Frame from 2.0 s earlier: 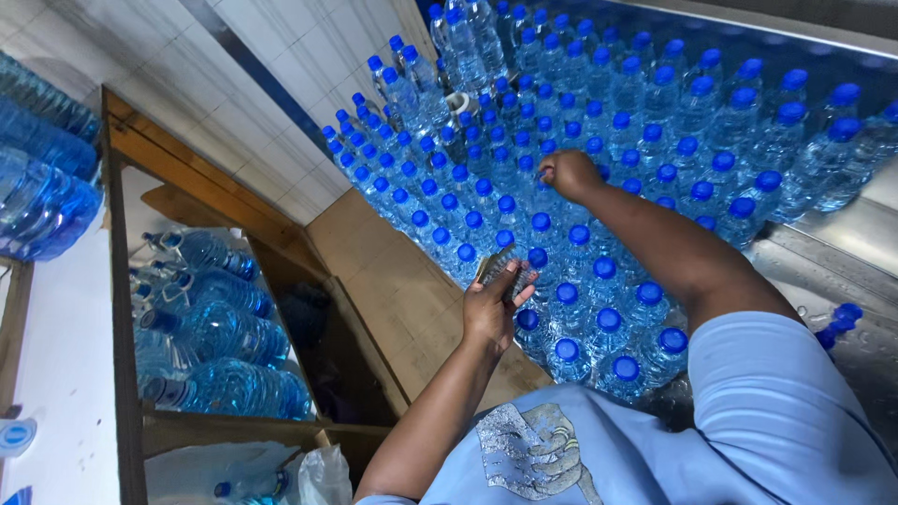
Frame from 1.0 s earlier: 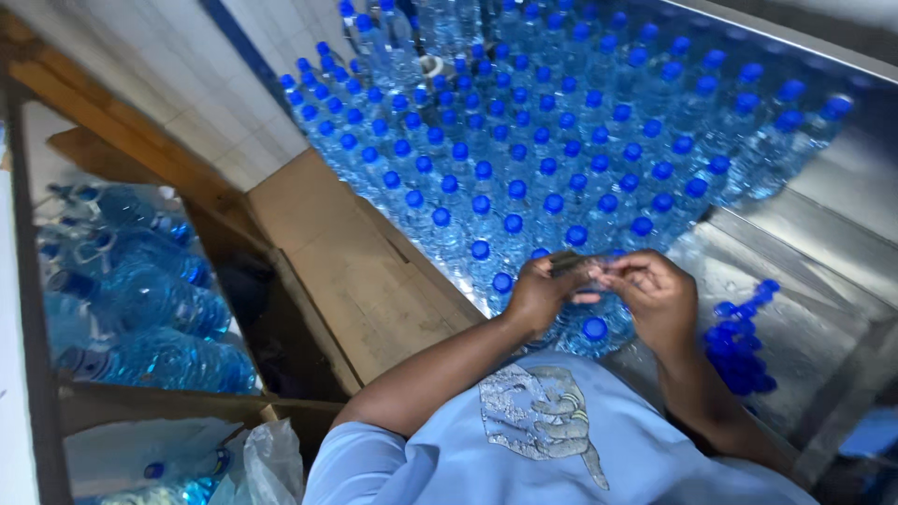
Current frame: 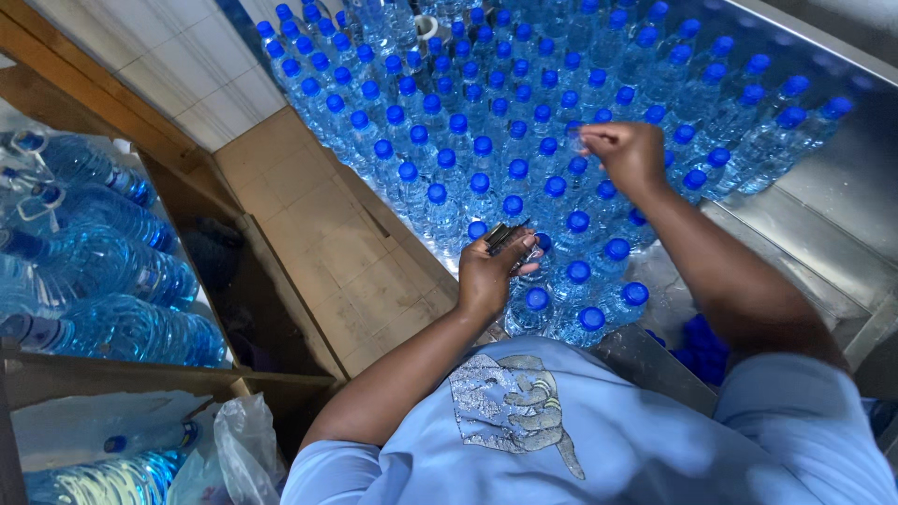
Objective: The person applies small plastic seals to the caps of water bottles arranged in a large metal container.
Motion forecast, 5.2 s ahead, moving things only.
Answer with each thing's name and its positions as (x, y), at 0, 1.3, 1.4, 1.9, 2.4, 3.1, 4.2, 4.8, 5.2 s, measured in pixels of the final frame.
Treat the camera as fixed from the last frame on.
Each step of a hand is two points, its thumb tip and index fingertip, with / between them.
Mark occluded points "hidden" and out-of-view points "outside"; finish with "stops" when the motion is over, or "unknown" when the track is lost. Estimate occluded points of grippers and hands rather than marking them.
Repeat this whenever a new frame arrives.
stack of clear plastic seals: (507, 237) (459, 224) (455, 222) (456, 226) (464, 227) (462, 227) (457, 230) (458, 231) (469, 235)
clear plastic seal: hidden hidden hidden (485, 202) (554, 100) (542, 104) (570, 85) hidden hidden
left hand: (532, 238)/(529, 231) (474, 218)/(476, 213) (471, 215)/(471, 212) (480, 217)/(475, 214) (484, 223)/(483, 216) (481, 225)/(482, 218) (477, 228)/(477, 222) (478, 228)/(477, 223) (496, 227)/(488, 222)
right hand: (584, 145)/(578, 134) (511, 121)/(508, 108) (499, 172)/(493, 154) (494, 198)/(492, 190) (550, 99)/(549, 93) (547, 103)/(540, 99) (577, 86)/(562, 88) (530, 121)/(532, 90) (499, 231)/(495, 217)

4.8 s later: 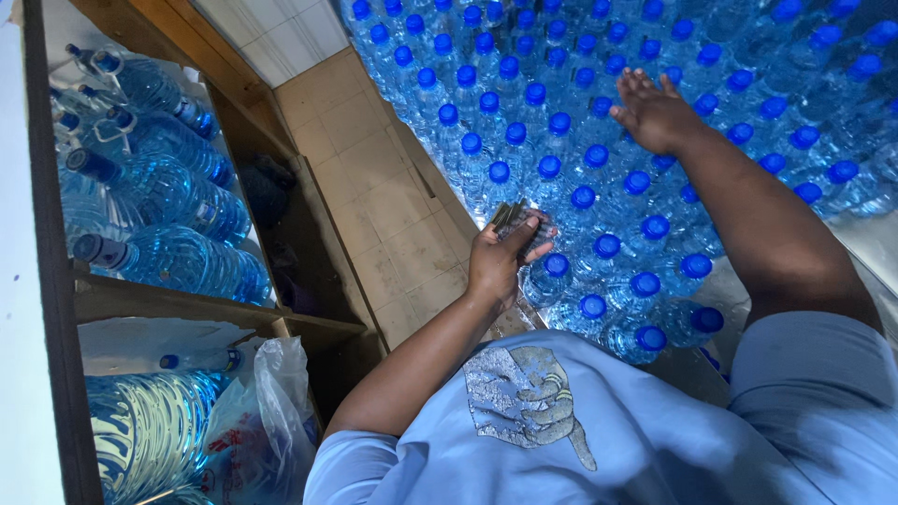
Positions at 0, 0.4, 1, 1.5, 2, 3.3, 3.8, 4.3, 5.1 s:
stack of clear plastic seals: (511, 220) (522, 226) (534, 232) (528, 232) (530, 226) (511, 240) (522, 237) (584, 297) (512, 264)
clear plastic seal: hidden (547, 225) (566, 244) (666, 110) hidden hidden hidden hidden hidden
clear plastic seal: hidden hidden hidden hidden hidden hidden hidden (612, 316) (536, 294)
left hand: (533, 220)/(533, 214) (553, 222)/(545, 215) (564, 238)/(561, 230) (559, 235)/(553, 227) (551, 226)/(554, 220) (538, 239)/(536, 237) (548, 239)/(546, 236) (615, 331)/(614, 314) (528, 294)/(532, 281)
right hand: (611, 103)/(620, 65) (557, 230)/(555, 213) (601, 237)/(577, 230) (665, 102)/(659, 103) (629, 131)/(633, 103) (665, 67)/(671, 58) (659, 74)/(683, 29) (611, 329)/(621, 318) (540, 311)/(548, 307)

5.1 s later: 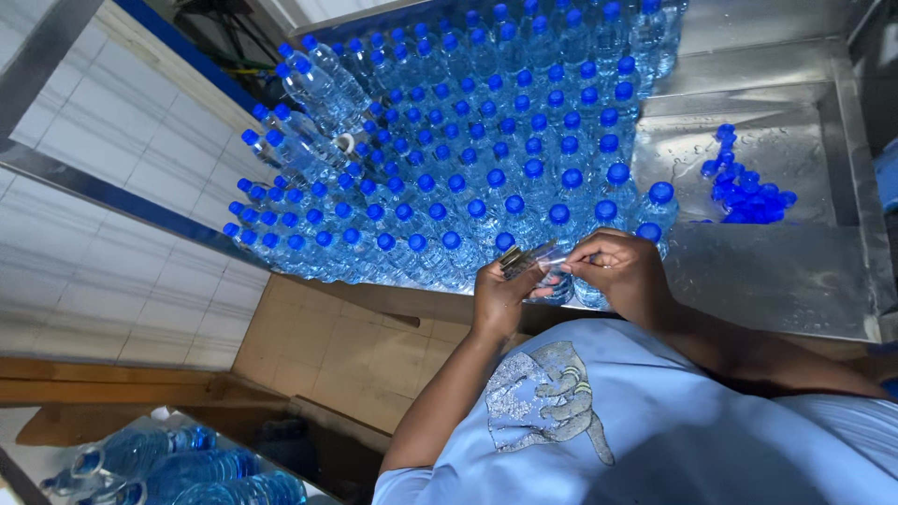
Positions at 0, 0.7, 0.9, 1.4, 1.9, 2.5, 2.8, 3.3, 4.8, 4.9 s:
stack of clear plastic seals: (519, 261) (456, 258) (450, 260) (447, 246) (431, 242) (414, 255) (419, 257) (430, 251) (414, 266) (417, 265)
clear plastic seal: (553, 260) (535, 97) (531, 100) hidden hidden hidden hidden hidden hidden hidden
clear plastic seal: hidden hidden hidden hidden hidden (438, 247) (476, 85) hidden hidden hidden
left hand: (548, 267)/(542, 259) (471, 253)/(474, 245) (452, 254)/(460, 247) (453, 238)/(461, 233) (452, 228)/(445, 231) (440, 243)/(432, 243) (437, 247)/(433, 245) (445, 249)/(441, 245) (434, 250)/(433, 255) (436, 251)/(435, 255)
right hand: (566, 264)/(568, 255) (534, 105)/(532, 100) (537, 100)/(528, 105) (518, 107)/(514, 87) (463, 213)/(451, 194) (446, 234)/(440, 238) (483, 86)/(475, 86) (497, 74)/(502, 67) (444, 238)/(440, 239) (448, 224)/(438, 230)

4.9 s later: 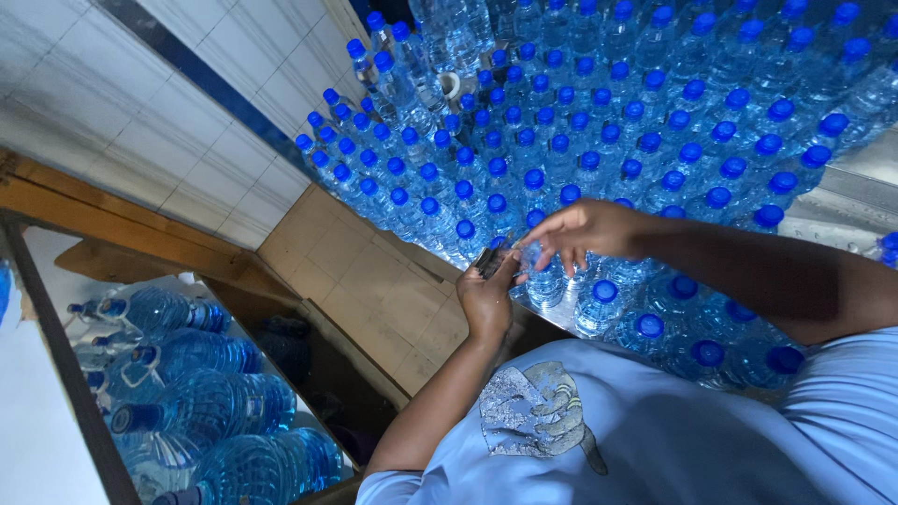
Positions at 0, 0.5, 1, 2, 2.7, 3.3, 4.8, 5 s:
stack of clear plastic seals: (491, 261) (498, 264) (505, 262) (580, 332) (670, 318) (645, 305) (668, 296) (659, 301)
clear plastic seal: (525, 254) (705, 80) hidden hidden hidden hidden hidden hidden
clear plastic seal: hidden hidden hidden (625, 334) (738, 314) (660, 168) hidden hidden
clear plastic seal: hidden hidden hidden hidden hidden hidden (725, 303) (760, 192)
left hand: (518, 254)/(514, 257) (519, 257)/(516, 257) (525, 258)/(522, 257) (621, 344)/(609, 334) (705, 325)/(700, 317) (661, 291)/(664, 292) (702, 297)/(701, 296) (695, 293)/(682, 289)
right hand: (547, 236)/(531, 235) (708, 79)/(699, 85) (651, 104)/(674, 62) (637, 345)/(640, 335) (785, 312)/(750, 298) (664, 168)/(660, 165) (752, 298)/(730, 292) (761, 204)/(748, 189)

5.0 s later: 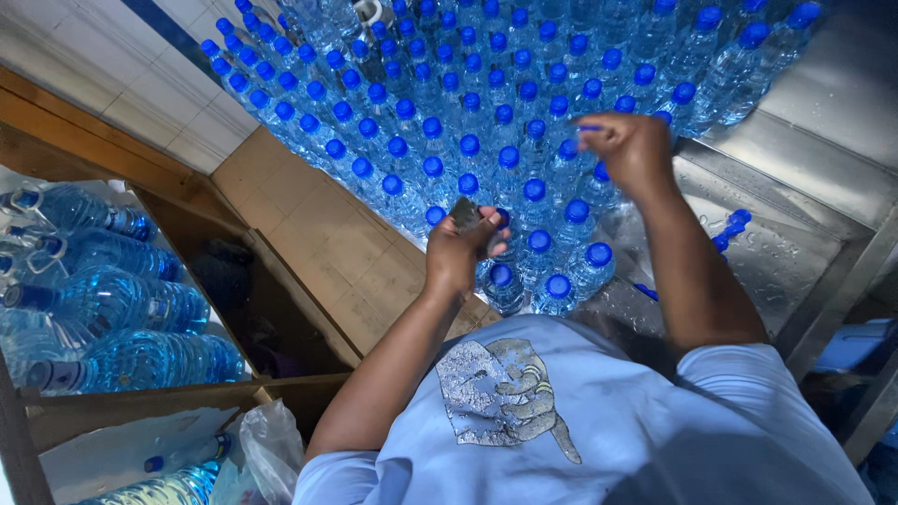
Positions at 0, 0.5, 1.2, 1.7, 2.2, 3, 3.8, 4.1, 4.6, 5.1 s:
stack of clear plastic seals: (470, 220) (478, 219) (493, 222) (496, 226) (499, 218) (500, 220) (483, 218) (485, 214) (489, 207) (482, 209)
clear plastic seal: hidden hidden (525, 216) (567, 205) (616, 159) hidden hidden hidden hidden hidden
clear plastic seal: hidden hidden hidden hidden hidden (535, 219) (615, 115) (590, 105) hidden hidden
left hand: (498, 215)/(495, 213) (482, 208)/(495, 204) (525, 228)/(518, 221) (518, 237)/(519, 229) (514, 212)/(521, 212) (530, 224)/(524, 215) (510, 221)/(510, 213) (513, 221)/(510, 211) (498, 203)/(508, 199) (509, 212)/(505, 203)
right hand: (582, 148)/(573, 132) (567, 134)/(568, 125) (536, 218)/(534, 208) (592, 213)/(568, 199) (606, 158)/(612, 154) (539, 215)/(541, 204) (606, 117)/(609, 104) (581, 105)/(584, 104) (564, 143)/(584, 83) (518, 199)/(513, 195)

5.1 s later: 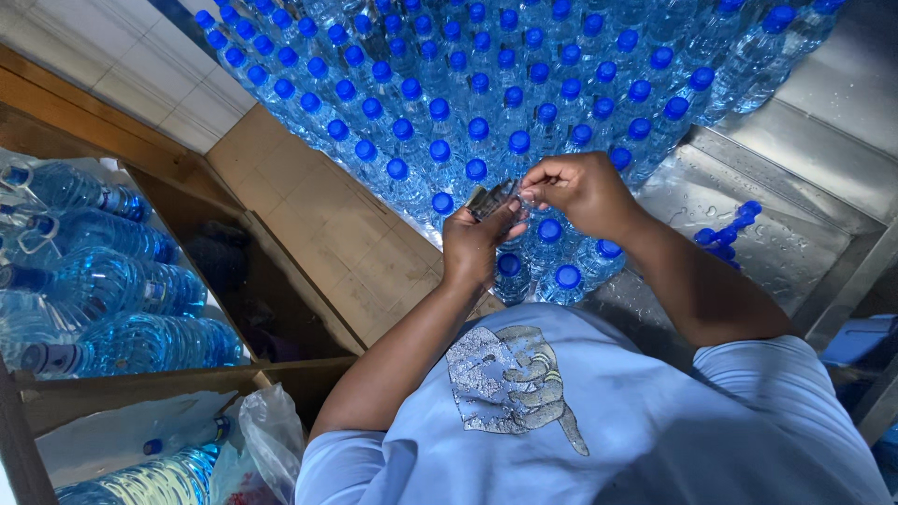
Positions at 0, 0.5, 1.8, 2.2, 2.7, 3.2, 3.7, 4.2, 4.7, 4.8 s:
stack of clear plastic seals: (490, 201) (481, 206) (477, 205) (474, 207) (476, 203) (486, 205) (483, 215) (516, 228) (513, 231) (505, 230)
clear plastic seal: (519, 194) (542, 130) hidden hidden hidden hidden hidden hidden hidden hidden
clear plastic seal: hidden hidden (500, 195) (503, 212) (618, 62) hidden hidden hidden hidden hidden
clear plastic seal: hidden hidden hidden hidden hidden hidden hidden (546, 227) (544, 234) (596, 192)
left hand: (517, 203)/(513, 194) (507, 207)/(504, 199) (509, 202)/(504, 194) (502, 206)/(501, 202) (497, 201)/(499, 194) (506, 207)/(511, 197) (509, 212)/(510, 202) (547, 237)/(544, 226) (536, 240)/(537, 235) (532, 234)/(533, 228)
right hand: (528, 191)/(523, 186) (560, 130)/(546, 116) (511, 198)/(511, 185) (527, 216)/(510, 205) (613, 57)/(610, 48) (567, 98)/(589, 51) (546, 119)/(546, 83) (551, 230)/(556, 216) (571, 263)/(559, 235) (622, 212)/(609, 185)

